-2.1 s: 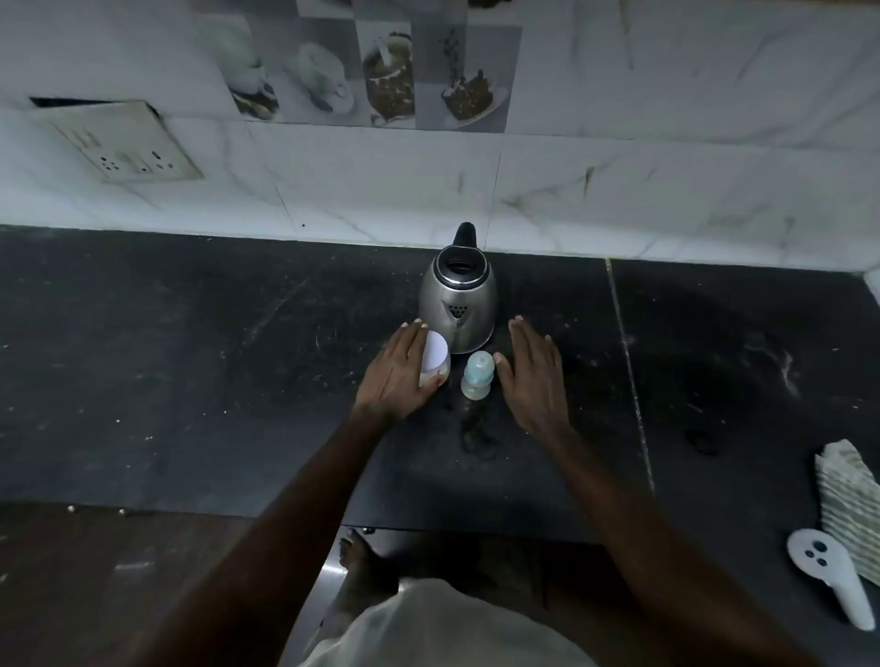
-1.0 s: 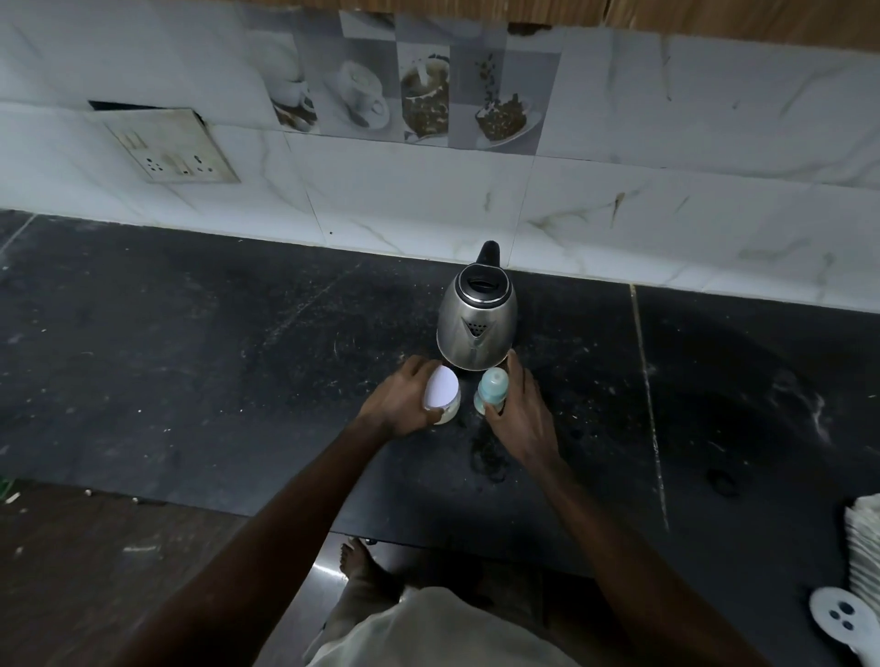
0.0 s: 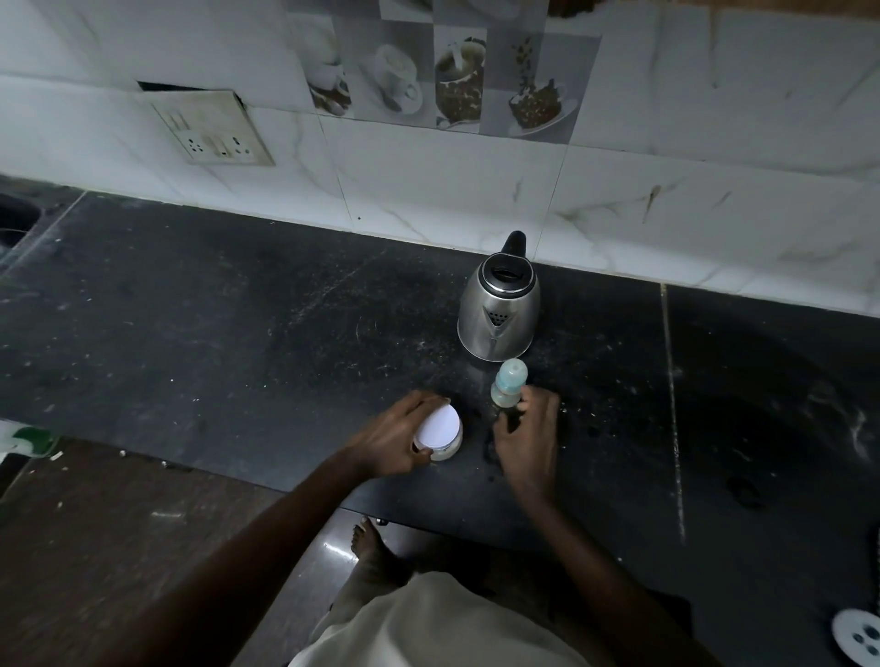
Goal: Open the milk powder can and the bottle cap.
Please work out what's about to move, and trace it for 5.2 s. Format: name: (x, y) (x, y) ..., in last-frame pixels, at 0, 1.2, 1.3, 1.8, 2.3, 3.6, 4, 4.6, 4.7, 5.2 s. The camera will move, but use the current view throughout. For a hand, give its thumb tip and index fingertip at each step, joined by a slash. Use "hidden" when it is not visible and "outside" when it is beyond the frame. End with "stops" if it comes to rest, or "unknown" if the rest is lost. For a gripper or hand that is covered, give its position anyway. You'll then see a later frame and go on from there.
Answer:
milk powder jar: (444, 444) (441, 447) (439, 448) (436, 449) (440, 446) (435, 439) (435, 440) (434, 443) (430, 443) (425, 428)
lavender jar lid: (439, 426) (438, 427) (437, 428) (437, 426) (440, 424) (438, 425) (439, 424) (440, 427) (441, 419) (379, 380)
clear baby bottle: (505, 396) (508, 458) stops
clear bottle cap: (513, 371) (522, 439) stops
blue nipple ring: (509, 384) (515, 448) stops
left hand: (428, 452)/(442, 399) (429, 455)/(441, 400) (428, 454)/(441, 399) (432, 452)/(445, 392) (436, 446)/(450, 395) (454, 437)/(435, 408) (445, 444)/(440, 400) (426, 446)/(438, 404) (440, 439)/(426, 404) (393, 385)/(373, 369)
right hand: (502, 421)/(518, 392) (511, 467)/(528, 428) (511, 463)/(528, 427) (458, 465)/(485, 401) (417, 458)/(471, 398) (410, 445)/(450, 419) (409, 443)/(451, 418) (403, 450)/(451, 419) (404, 448)/(450, 418) (397, 456)/(448, 422)

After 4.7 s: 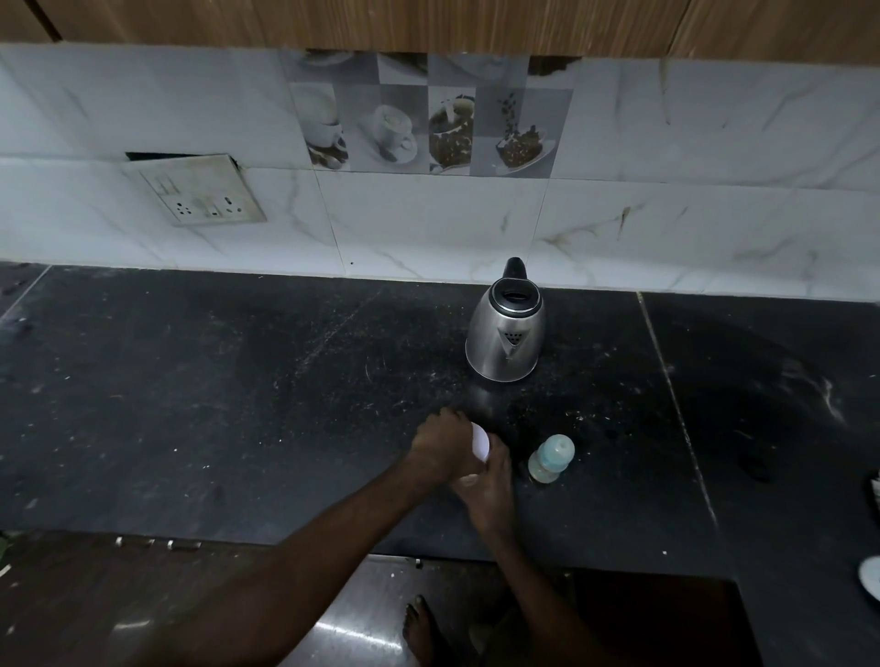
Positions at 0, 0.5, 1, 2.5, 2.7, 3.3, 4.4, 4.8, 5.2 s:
lavender jar lid: (477, 441) (414, 412) (420, 461) (427, 459) stops
clear bottle cap: (560, 448) (560, 448) (560, 448) (551, 443) (551, 446) (565, 444) (587, 461) hidden hidden
left hand: (482, 461)/(458, 430) (429, 415)/(405, 402) (435, 483)/(409, 439) (565, 465)/(556, 444) (569, 469)/(556, 442) (575, 467)/(556, 441) (573, 466)/(556, 438) (561, 467)/(553, 442) (569, 470)/(554, 447)
right hand: (446, 477)/(484, 440) (441, 486)/(483, 444) (442, 477)/(481, 441) (539, 449)/(558, 435) (550, 455)/(550, 431) (579, 461)/(559, 435) (592, 489)/(591, 441) (542, 463)/(547, 435) (553, 468)/(543, 434)

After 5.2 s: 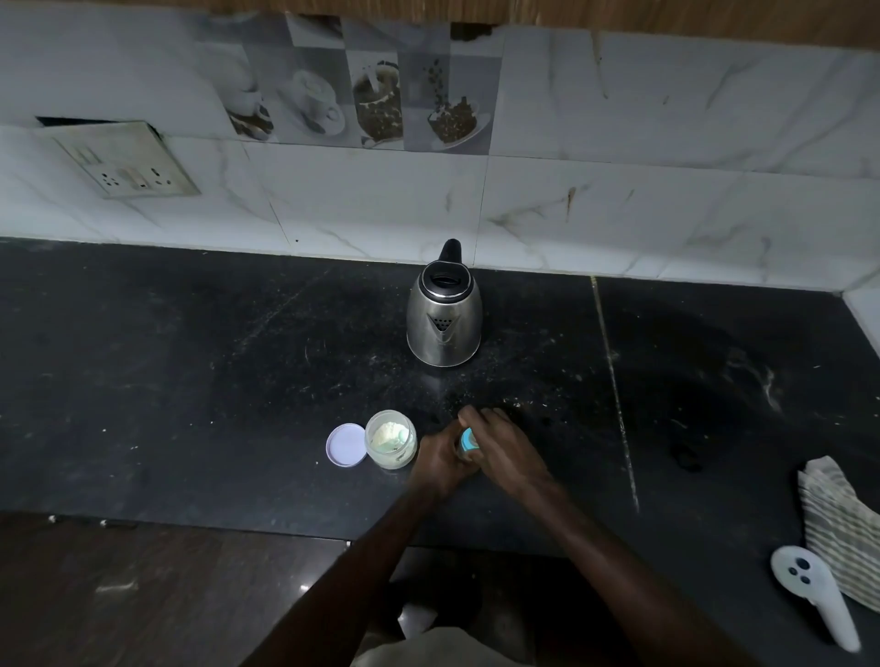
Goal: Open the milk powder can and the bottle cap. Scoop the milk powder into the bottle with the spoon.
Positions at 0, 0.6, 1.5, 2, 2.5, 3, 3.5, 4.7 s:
blue nipple ring: (469, 440) (469, 440) (469, 440) (467, 443) (543, 397) (550, 454) (547, 458) (540, 460)
left hand: (485, 459)/(474, 435) (484, 459)/(470, 434) (485, 459)/(471, 430) (484, 460)/(469, 436) (486, 458)/(474, 431) (488, 459)/(477, 433) (485, 460)/(469, 421) (385, 464)/(387, 419)
right hand: (471, 456)/(463, 422) (472, 450)/(470, 427) (465, 451)/(469, 417) (471, 450)/(465, 424) (536, 411)/(552, 383) (555, 471)/(551, 442) (557, 476)/(558, 428) (391, 428)/(392, 428)

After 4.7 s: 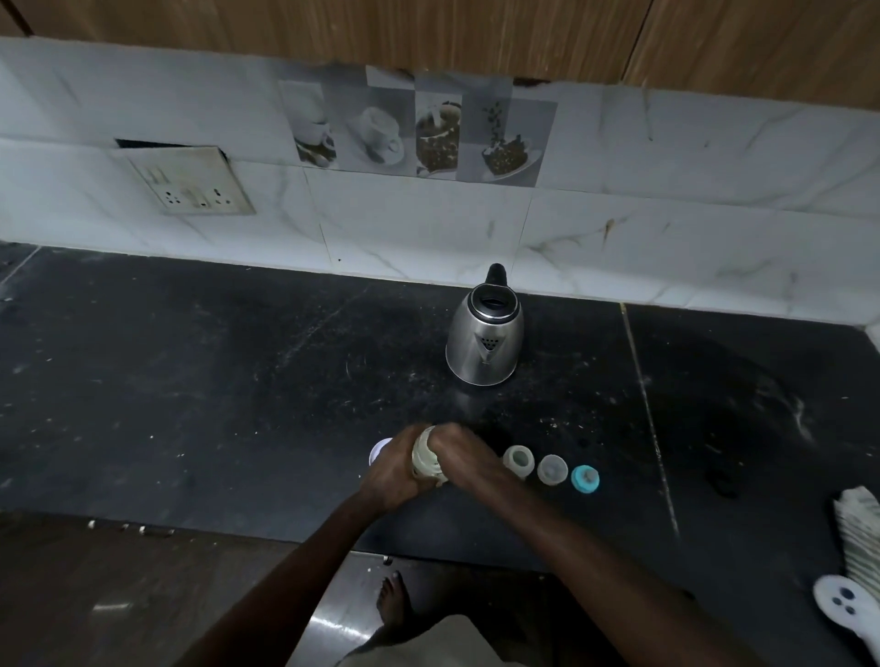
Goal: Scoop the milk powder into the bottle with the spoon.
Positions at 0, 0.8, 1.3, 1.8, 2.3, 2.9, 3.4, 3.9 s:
milk powder jar: (428, 457) (442, 461) (448, 463) (454, 467) (454, 461) (446, 454) (451, 463) (455, 457)
left hand: (436, 478)/(436, 434) (447, 485)/(447, 431) (448, 486)/(453, 438) (452, 481)/(459, 440) (445, 482)/(452, 432) (440, 480)/(441, 423) (450, 480)/(456, 433) (447, 483)/(448, 428)
right hand: (443, 443)/(440, 444) (461, 457)/(458, 454) (474, 481)/(471, 480) (475, 466)/(471, 469) (463, 462)/(463, 474) (476, 457)/(476, 463) (459, 461)/(459, 465) (474, 456)/(470, 466)

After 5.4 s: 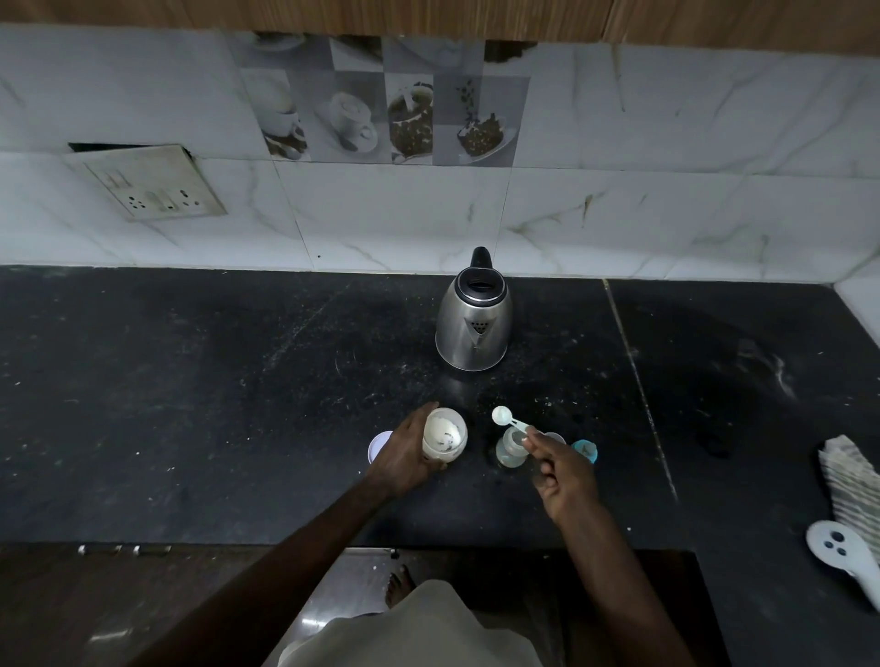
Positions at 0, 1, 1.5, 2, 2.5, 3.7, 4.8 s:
lavender jar lid: (380, 446) (380, 446) (380, 446) (380, 446) (380, 446) (380, 446) (398, 449)
small plastic scoop: (507, 418) (531, 434) (526, 440) (523, 442) (525, 444) (534, 427) (433, 428)
left hand: (444, 464)/(428, 404) (524, 456)/(509, 395) (522, 453)/(512, 405) (525, 454)/(513, 420) (525, 453)/(514, 420) (521, 453)/(508, 392) (412, 467)/(392, 418)
right hand: (527, 438)/(529, 445) (553, 436)/(551, 435) (541, 454)/(535, 446) (541, 469)/(536, 452) (547, 466)/(540, 456) (550, 442)/(546, 430) (450, 428)/(439, 420)

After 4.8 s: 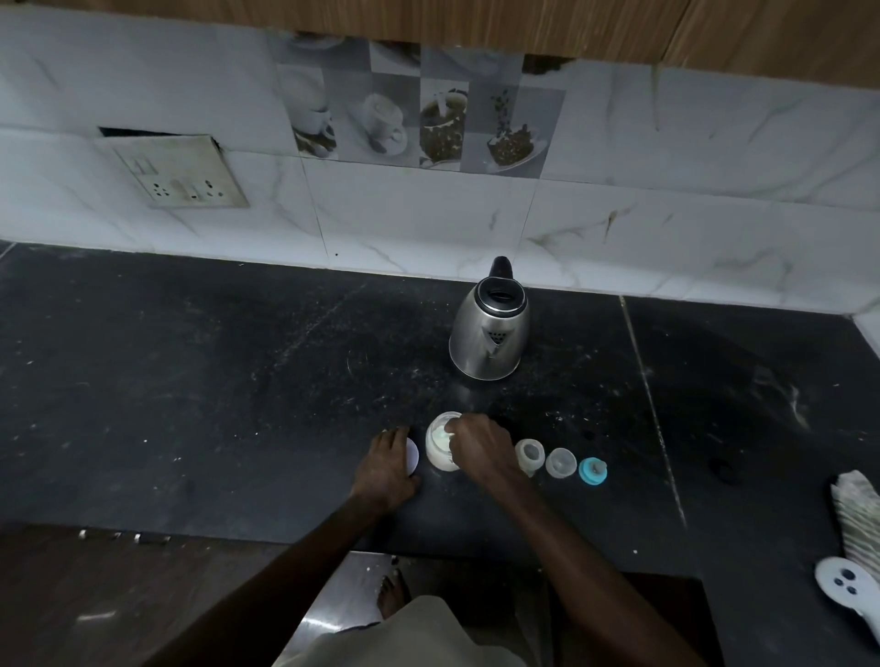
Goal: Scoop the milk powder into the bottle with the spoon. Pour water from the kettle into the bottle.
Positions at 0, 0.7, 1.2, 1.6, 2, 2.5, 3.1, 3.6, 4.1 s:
lavender jar lid: (408, 455) (405, 410) (434, 417) (421, 421) (397, 438) hidden hidden (397, 436) (397, 436)
left hand: (421, 474)/(403, 423) (424, 433)/(395, 396) (450, 427)/(421, 418) (433, 429)/(412, 429) (410, 449)/(386, 433) (408, 460)/(405, 412) (412, 468)/(407, 420) (447, 400)/(445, 369) (499, 293)/(487, 313)
right hand: (462, 438)/(450, 428) (478, 445)/(473, 411) (467, 451)/(469, 418) (470, 452)/(468, 420) (473, 452)/(470, 416) (485, 430)/(482, 393) (599, 445)/(587, 417) (595, 432)/(574, 411) (523, 260)/(525, 290)

